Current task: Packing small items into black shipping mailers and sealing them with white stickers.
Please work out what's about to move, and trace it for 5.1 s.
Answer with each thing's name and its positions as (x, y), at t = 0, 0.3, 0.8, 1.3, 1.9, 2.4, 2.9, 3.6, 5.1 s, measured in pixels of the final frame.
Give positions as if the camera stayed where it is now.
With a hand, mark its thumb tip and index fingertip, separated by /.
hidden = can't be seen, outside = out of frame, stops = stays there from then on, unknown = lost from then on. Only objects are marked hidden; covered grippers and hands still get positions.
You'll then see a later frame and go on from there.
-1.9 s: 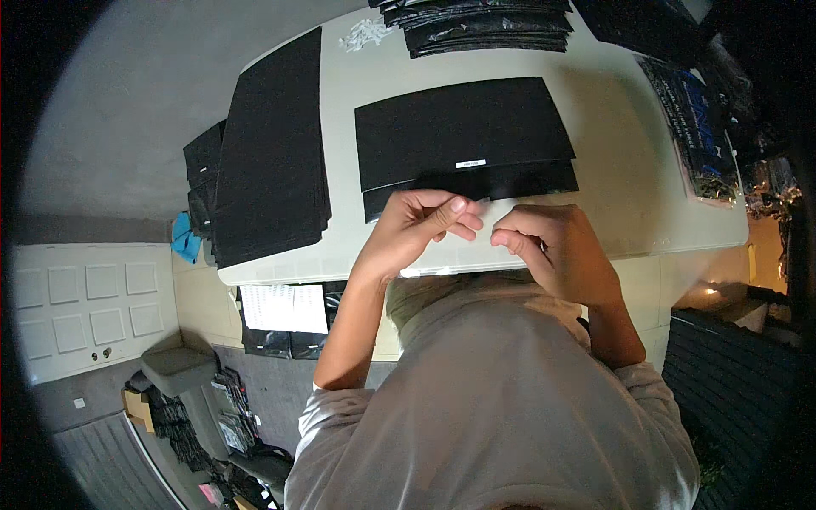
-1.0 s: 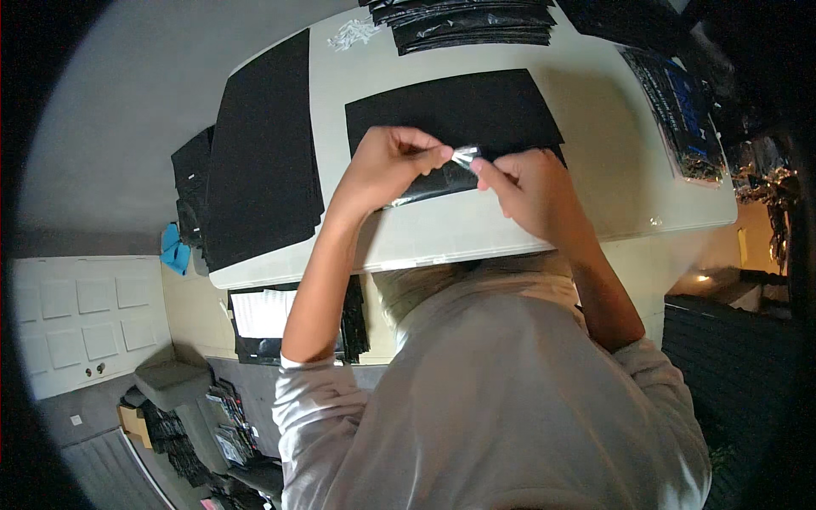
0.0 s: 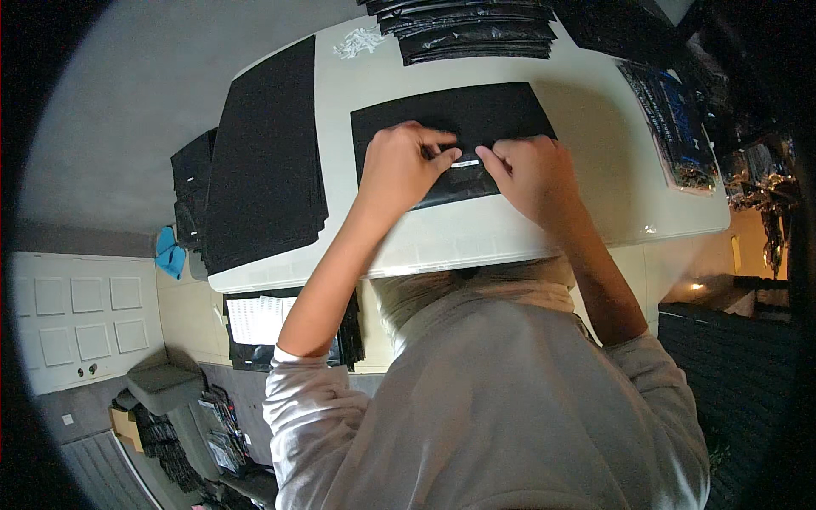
folded black mailer with white label: (462, 135) (462, 135) (462, 135) (460, 148) (433, 135) (232, 338) (372, 329) (374, 314) (374, 314)
left hand: (456, 157)/(446, 145) (458, 176)/(443, 164) (376, 203)/(346, 208) (453, 110)/(432, 93) (416, 94)/(408, 85) (222, 344)/(222, 344) (361, 331)/(356, 331) (422, 339)/(423, 343) (289, 219)/(294, 184)
right hand: (481, 162)/(501, 160) (484, 205)/(485, 163) (570, 166)/(579, 154) (555, 121)/(569, 137) (564, 110)/(571, 136) (570, 82)/(585, 108) (580, 74)/(599, 96) (573, 90)/(580, 111) (627, 166)/(626, 144)

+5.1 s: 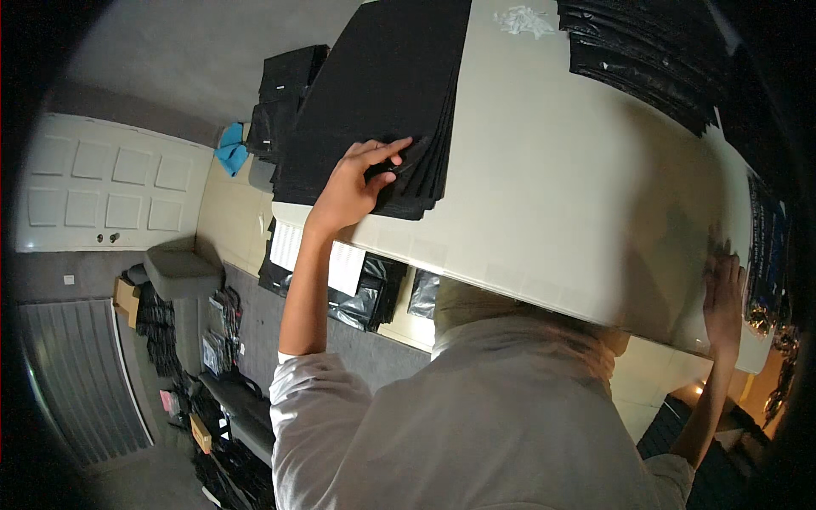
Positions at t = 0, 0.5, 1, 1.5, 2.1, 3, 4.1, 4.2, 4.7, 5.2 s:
large black plastic mailer: (380, 99) (380, 99) (385, 86) (384, 71) (379, 93) (565, 142) (488, 101) (487, 108) (493, 133) (503, 154)
left hand: (390, 178)/(410, 143) (373, 184)/(422, 165) (387, 159)/(417, 152) (387, 136)/(402, 125) (443, 87)/(456, 64) (409, 25)/(416, 2) (253, 123)/(275, 99) (291, 138)/(311, 122) (305, 167)/(335, 143) (296, 189)/(310, 147)
right hand: (716, 277)/(724, 256) (717, 289)/(726, 256) (707, 283)/(713, 260) (678, 241)/(681, 223) (465, 82)/(493, 91) (758, 169)/(771, 172) (669, 252)/(669, 238) (639, 257)/(642, 246) (619, 281)/(618, 263) (680, 274)/(683, 254)

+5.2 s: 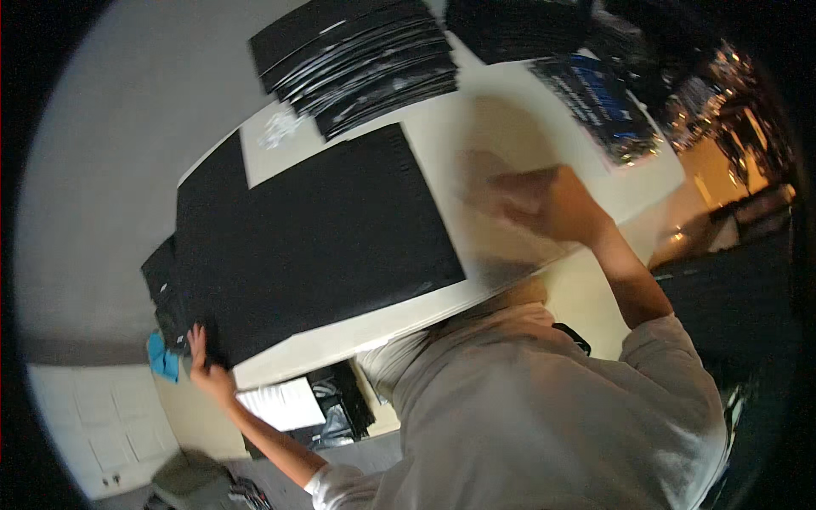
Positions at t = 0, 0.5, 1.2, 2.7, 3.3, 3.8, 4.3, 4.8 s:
bagged navy shirt with blue print: (600, 105) (600, 103) (616, 99) (470, 154) (456, 187) (428, 209) (421, 211) (421, 208)
left hand: (214, 364)/(203, 328) (200, 359)/(194, 341) (210, 339)/(202, 335) (211, 338)/(205, 330) (210, 338)/(205, 331) (210, 340)/(206, 333) (416, 322)/(410, 293) (447, 323)/(436, 294)
right hand: (509, 206)/(498, 191) (634, 103)/(638, 106) (635, 99)/(641, 106) (514, 135)/(504, 129) (493, 164)/(482, 164) (474, 191)/(457, 150) (467, 216)/(438, 152) (464, 218)/(434, 152)

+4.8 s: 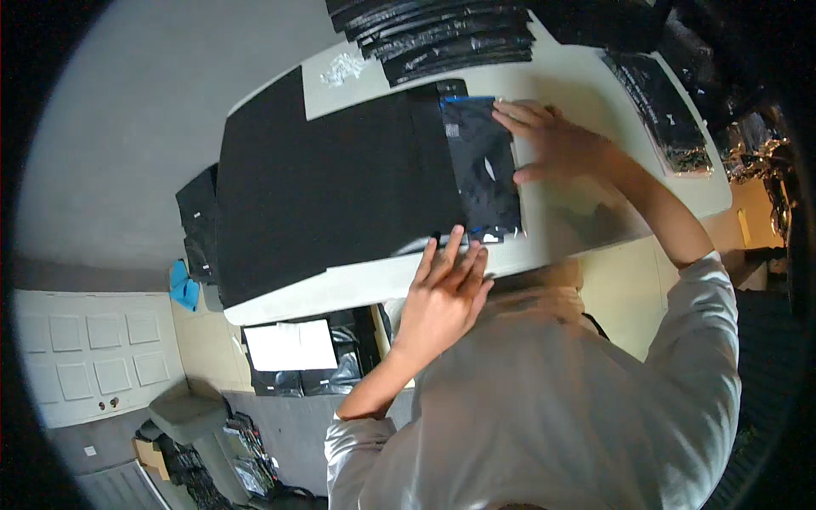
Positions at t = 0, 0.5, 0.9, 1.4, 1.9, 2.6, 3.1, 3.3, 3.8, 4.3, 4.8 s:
large black plastic mailer: (347, 189) (345, 192) (336, 195) (322, 207) (317, 217) (314, 230) (316, 229) (316, 227) (314, 217) (317, 203) (320, 209)
left hand: (488, 285)/(482, 253) (499, 281)/(489, 243) (509, 275)/(501, 241) (517, 282)/(506, 247) (518, 290)/(510, 264) (528, 265)/(519, 252) (526, 267)/(513, 248) (524, 264)/(514, 247) (527, 267)/(515, 243) (519, 271)/(505, 246) (526, 271)/(519, 260)
right hand: (519, 186)/(500, 116) (508, 172)/(483, 107) (493, 171)/(460, 111) (459, 180)/(432, 105) (454, 198)/(441, 147) (433, 184)/(397, 158) (430, 186)/(395, 164) (425, 187)/(389, 167) (417, 192)/(382, 174) (431, 196)/(400, 174) (392, 209)/(361, 193)

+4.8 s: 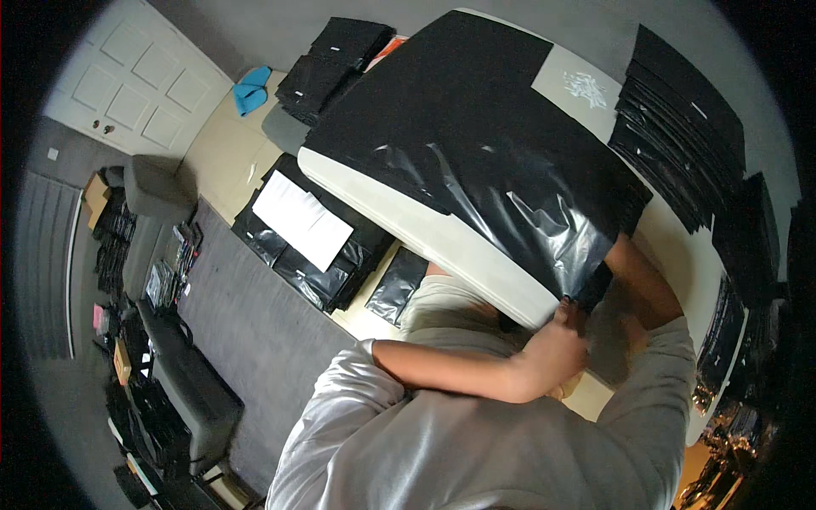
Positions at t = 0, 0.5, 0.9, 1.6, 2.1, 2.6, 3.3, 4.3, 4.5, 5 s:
large black plastic mailer: (487, 163) (477, 168) (487, 165) (513, 168) (542, 186) (542, 186) (542, 186) (561, 218) (579, 232) (597, 231)
left hand: (564, 358)/(564, 345) (570, 354)/(566, 336) (557, 352)/(568, 320) (558, 361)/(569, 328) (582, 323)/(589, 305) (576, 188)/(585, 153) (590, 188)/(602, 153) (622, 224)/(628, 186) (641, 256)/(649, 217) (579, 265)/(579, 205)
right hand: (515, 215)/(505, 179) (496, 203)/(483, 170) (529, 213)/(525, 179) (563, 221)/(565, 189) (613, 244)/(626, 212) (581, 228)/(618, 190) (622, 198)/(644, 188) (625, 269)/(634, 270) (645, 299)/(650, 299) (645, 277)/(653, 302)

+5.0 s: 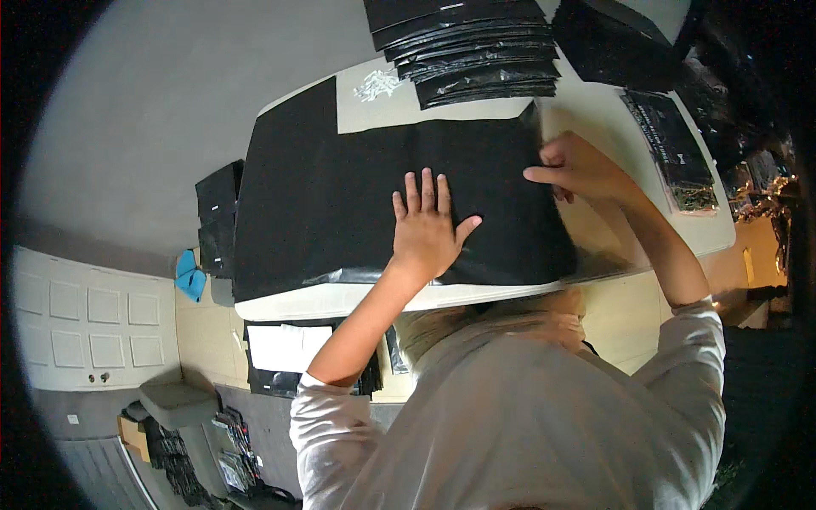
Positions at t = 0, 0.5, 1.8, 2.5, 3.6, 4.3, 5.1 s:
large black plastic mailer: (414, 204) (378, 210) stops
left hand: (476, 220)/(437, 178) (413, 231)/(398, 206) (429, 266)/(417, 242) (426, 268)/(414, 243) (527, 325)/(504, 247) (517, 360)/(515, 281) (517, 354)/(515, 282)
right hand: (529, 176)/(558, 185) (437, 194)/(452, 186) (455, 178)/(455, 133) (460, 179)/(462, 131) (529, 269)/(489, 218) (497, 165)/(476, 133) (496, 190)/(462, 146)

